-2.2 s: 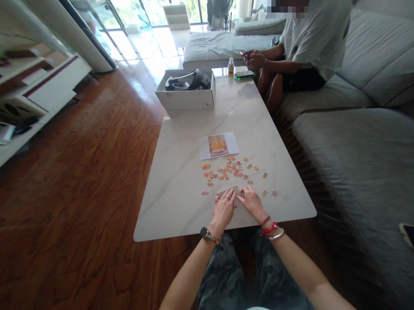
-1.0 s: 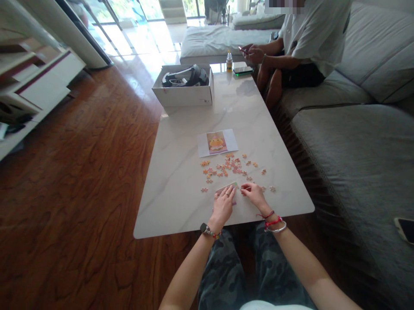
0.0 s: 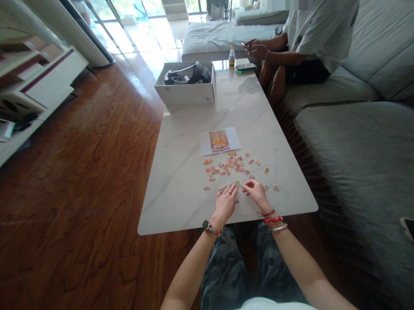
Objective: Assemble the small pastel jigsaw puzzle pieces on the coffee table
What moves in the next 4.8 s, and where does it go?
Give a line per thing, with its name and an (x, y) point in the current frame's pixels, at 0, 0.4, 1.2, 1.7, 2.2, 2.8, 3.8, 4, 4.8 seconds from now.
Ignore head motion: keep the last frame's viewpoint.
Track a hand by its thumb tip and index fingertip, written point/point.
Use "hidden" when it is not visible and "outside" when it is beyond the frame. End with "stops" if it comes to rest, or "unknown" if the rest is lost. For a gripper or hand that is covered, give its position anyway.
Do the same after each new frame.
small pastel puzzle piece: (267, 187) (267, 187) (267, 187) (267, 187) (267, 187) (267, 186) (258, 195) (263, 196) (244, 193)
right hand: (243, 187)/(244, 186) (242, 187)/(242, 188) (243, 192)/(242, 188) (241, 189)/(241, 190) (243, 191)/(239, 189) (267, 180)/(264, 175) (258, 191)/(259, 191) (261, 190)/(261, 191) (243, 191)/(245, 191)

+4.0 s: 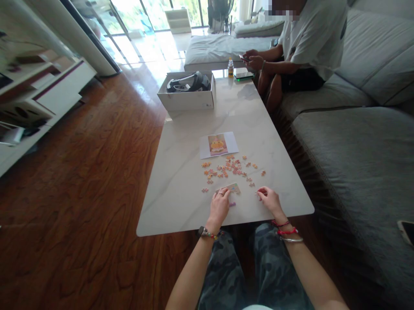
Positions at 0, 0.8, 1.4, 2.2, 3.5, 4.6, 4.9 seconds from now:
small pastel puzzle piece: (259, 197) (240, 194) (241, 191) (266, 183) (219, 193) (223, 192) (221, 190)
left hand: (226, 199)/(232, 192) (233, 202)/(238, 192) (233, 203)/(239, 193) (227, 199)/(233, 187) (216, 200)/(219, 190) (220, 195)/(219, 193) (219, 194)/(220, 193)
right hand: (257, 192)/(258, 193) (240, 193)/(242, 194) (241, 192)/(242, 193) (265, 185)/(264, 183) (222, 194)/(222, 195) (228, 194)/(225, 194) (228, 194)/(222, 190)

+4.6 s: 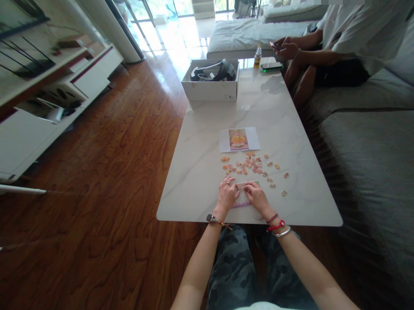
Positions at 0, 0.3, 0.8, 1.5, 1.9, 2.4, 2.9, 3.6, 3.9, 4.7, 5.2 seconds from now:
small pastel puzzle piece: (272, 185) (272, 185) (272, 185) (272, 185) (271, 183) (261, 185) (251, 196) (254, 186) (253, 188) (254, 190) hidden
left hand: (238, 191)/(237, 189) (237, 191)/(238, 189) (237, 190)/(239, 190) (239, 191)/(239, 190) (232, 192)/(234, 191) (231, 194)/(232, 191) (249, 198)/(248, 196) (251, 191)/(254, 191) (252, 190)/(252, 189) (251, 193)/(251, 190) (252, 192)/(253, 192)
right hand: (246, 191)/(243, 191) (246, 192)/(240, 187) (245, 193)/(239, 190) (245, 194)/(238, 191) (273, 188)/(270, 186) (262, 187)/(259, 184) (253, 198)/(252, 195) (262, 191)/(257, 188) (259, 193)/(253, 191) stops

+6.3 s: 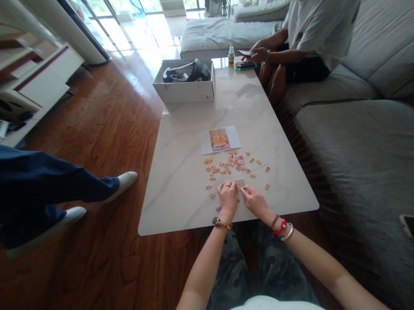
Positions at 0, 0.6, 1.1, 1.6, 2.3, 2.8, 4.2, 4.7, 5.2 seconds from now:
left hand: (238, 190)/(239, 188) (237, 189)/(235, 184) (236, 187)/(234, 183) (235, 187)/(234, 182) (237, 189)/(235, 183) (234, 196)/(236, 185) (214, 194)/(216, 186) (217, 194)/(220, 186) (217, 194)/(220, 185)
right hand: (246, 197)/(240, 190) (244, 196)/(240, 194) (245, 191)/(242, 192) (243, 194)/(240, 194) (248, 195)/(240, 189) (250, 194)/(243, 186) (240, 192)/(236, 184) (245, 190)/(240, 180) (243, 189)/(239, 181)

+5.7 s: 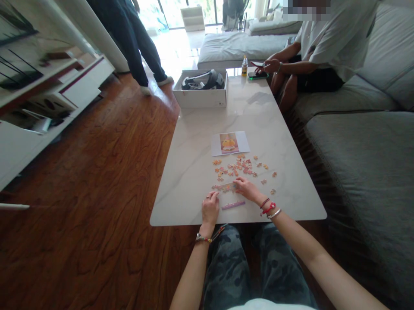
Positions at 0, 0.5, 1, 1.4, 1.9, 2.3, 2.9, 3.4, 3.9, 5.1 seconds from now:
small pastel puzzle piece: (264, 182) (264, 182) (264, 182) (258, 185) (245, 188) (246, 190) (240, 190) (250, 190) (254, 190) (254, 190)
left hand: (216, 200)/(219, 194) (228, 196)/(231, 189) (232, 195)/(238, 188) (236, 200)/(237, 188) (237, 198)/(239, 188) (233, 195)/(234, 185) (232, 196)/(236, 188) (233, 197)/(237, 188) (212, 200)/(211, 194) (225, 193)/(224, 188)
right hand: (237, 192)/(233, 184) (258, 188)/(255, 181) (264, 185)/(262, 182) (261, 190)/(256, 186) (248, 195)/(243, 190) (246, 195)/(245, 192) (240, 195)/(241, 194) (250, 193)/(249, 191) (257, 190)/(256, 186) (226, 192)/(225, 187)

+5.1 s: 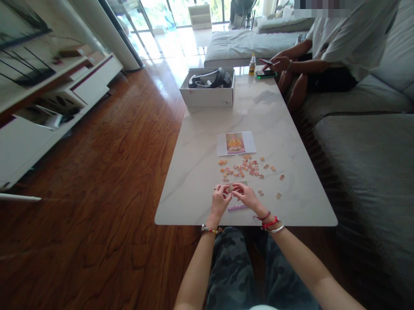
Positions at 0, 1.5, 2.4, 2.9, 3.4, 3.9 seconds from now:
left hand: (231, 194)/(230, 189) (228, 189)/(224, 188) (227, 188)/(225, 188) (223, 196)/(221, 196) (253, 196)/(253, 190) (259, 192)/(260, 190)
right hand: (233, 193)/(232, 188) (233, 189)/(228, 187) (236, 189)/(232, 191) (237, 189)/(233, 191) (278, 198)/(276, 189) (279, 196)/(278, 192)

